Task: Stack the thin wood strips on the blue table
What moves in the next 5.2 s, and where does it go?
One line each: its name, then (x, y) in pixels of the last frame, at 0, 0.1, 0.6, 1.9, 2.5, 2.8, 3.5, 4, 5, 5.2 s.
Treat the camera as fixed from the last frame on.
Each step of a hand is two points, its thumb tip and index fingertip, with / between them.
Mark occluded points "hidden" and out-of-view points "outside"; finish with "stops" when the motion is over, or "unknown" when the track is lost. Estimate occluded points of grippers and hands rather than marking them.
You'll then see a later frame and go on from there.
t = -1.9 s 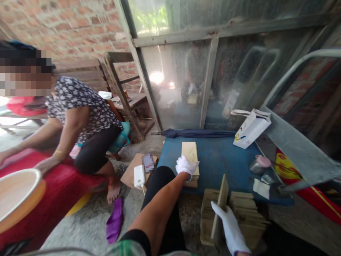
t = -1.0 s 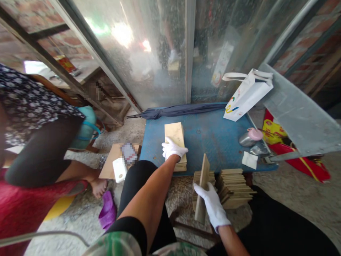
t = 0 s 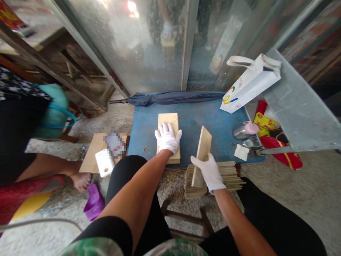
thin wood strip: (202, 156) (202, 145) (194, 137) (193, 139) (193, 139) (193, 139) (193, 139) (193, 139) hidden hidden
thin wood strip: hidden hidden hidden hidden (197, 186) (199, 190) (202, 171) (199, 136) (192, 139) (192, 140)
right hand: (191, 157)/(200, 154) (190, 148)/(202, 145) (186, 144)/(202, 135) (187, 197)/(212, 187) (187, 191)/(212, 185) (192, 190)/(212, 182) (206, 168)/(229, 150) (201, 118)/(217, 109) (184, 124)/(195, 120) (184, 124)/(194, 121)

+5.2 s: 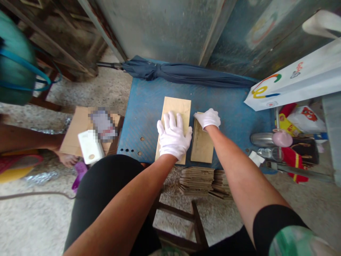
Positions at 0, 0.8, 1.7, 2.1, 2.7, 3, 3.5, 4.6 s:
thin wood strip: hidden hidden (198, 193) (198, 193) (208, 204) (207, 199) (202, 185) (203, 177)
right hand: (195, 115)/(208, 113) (205, 179)/(221, 173) (183, 190)/(212, 185) (185, 191)/(212, 185) (199, 191)/(226, 184) (203, 172)/(230, 162) (192, 153)/(211, 148) (188, 183)/(215, 174)

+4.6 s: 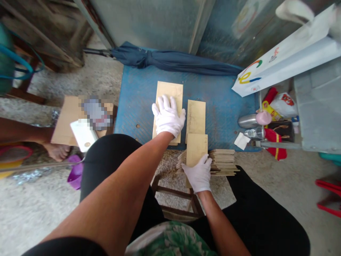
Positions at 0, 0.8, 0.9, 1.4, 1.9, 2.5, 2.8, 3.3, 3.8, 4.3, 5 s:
thin wood strip: (197, 156) (202, 132) (202, 124) (196, 118) (195, 119) (197, 120) (197, 120) (197, 120) (197, 120) (197, 120) hidden
thin wood strip: hidden hidden hidden hidden hidden hidden hidden (193, 168) (198, 170) (198, 159) (196, 128)
right hand: (183, 164)/(207, 154) (190, 140)/(208, 132) (189, 131)/(209, 123) (186, 125)/(204, 117) (185, 124)/(203, 118) (194, 155)/(216, 151) (179, 172)/(206, 164) (179, 169)/(205, 164) (189, 165)/(212, 158) (194, 136)/(217, 126) (185, 106)/(202, 101)

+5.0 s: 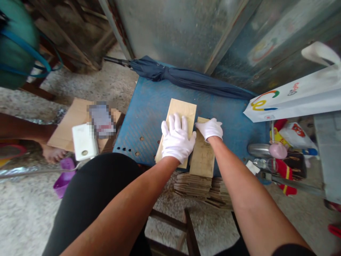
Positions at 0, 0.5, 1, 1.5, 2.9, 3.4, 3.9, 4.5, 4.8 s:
thin wood strip: hidden hidden hidden (194, 196) (211, 208) (243, 228) (241, 218) (238, 207) (238, 204)
right hand: (195, 125)/(213, 122) (198, 120)/(211, 120) (225, 155)/(233, 153) (179, 199)/(209, 194) (202, 199)/(219, 196) (256, 230)/(278, 219) unknown

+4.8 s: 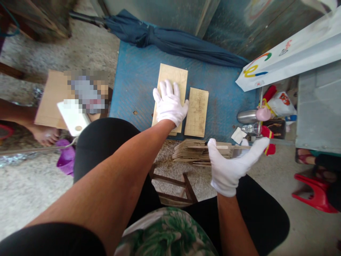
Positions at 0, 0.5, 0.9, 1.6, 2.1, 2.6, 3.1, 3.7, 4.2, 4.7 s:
thin wood strip: (223, 148) (217, 125) (200, 111) (196, 115) (196, 111) stops
thin wood strip: hidden hidden hidden hidden hidden hidden hidden (191, 156) (191, 155) (199, 160)
right hand: (210, 142)/(264, 139) (215, 112)/(250, 97) (197, 89)/(215, 86) (186, 95)/(203, 92) (203, 102)/(207, 104) (187, 158)/(209, 152) (175, 158)/(204, 154) (179, 157)/(204, 154) (180, 156)/(203, 152) (192, 157)/(211, 153)

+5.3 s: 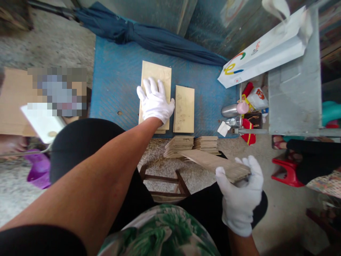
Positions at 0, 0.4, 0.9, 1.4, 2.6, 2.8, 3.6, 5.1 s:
thin wood strip: (214, 164) (206, 152) (205, 139) (205, 135) (187, 108) (185, 111) (182, 112) (184, 108)
right hand: (216, 166)/(246, 157) (203, 153)/(238, 143) (194, 133)/(229, 123) (192, 132)/(229, 123) (180, 91)/(198, 83) (178, 93)/(193, 87) (172, 94)/(186, 89) (167, 152)/(195, 148)

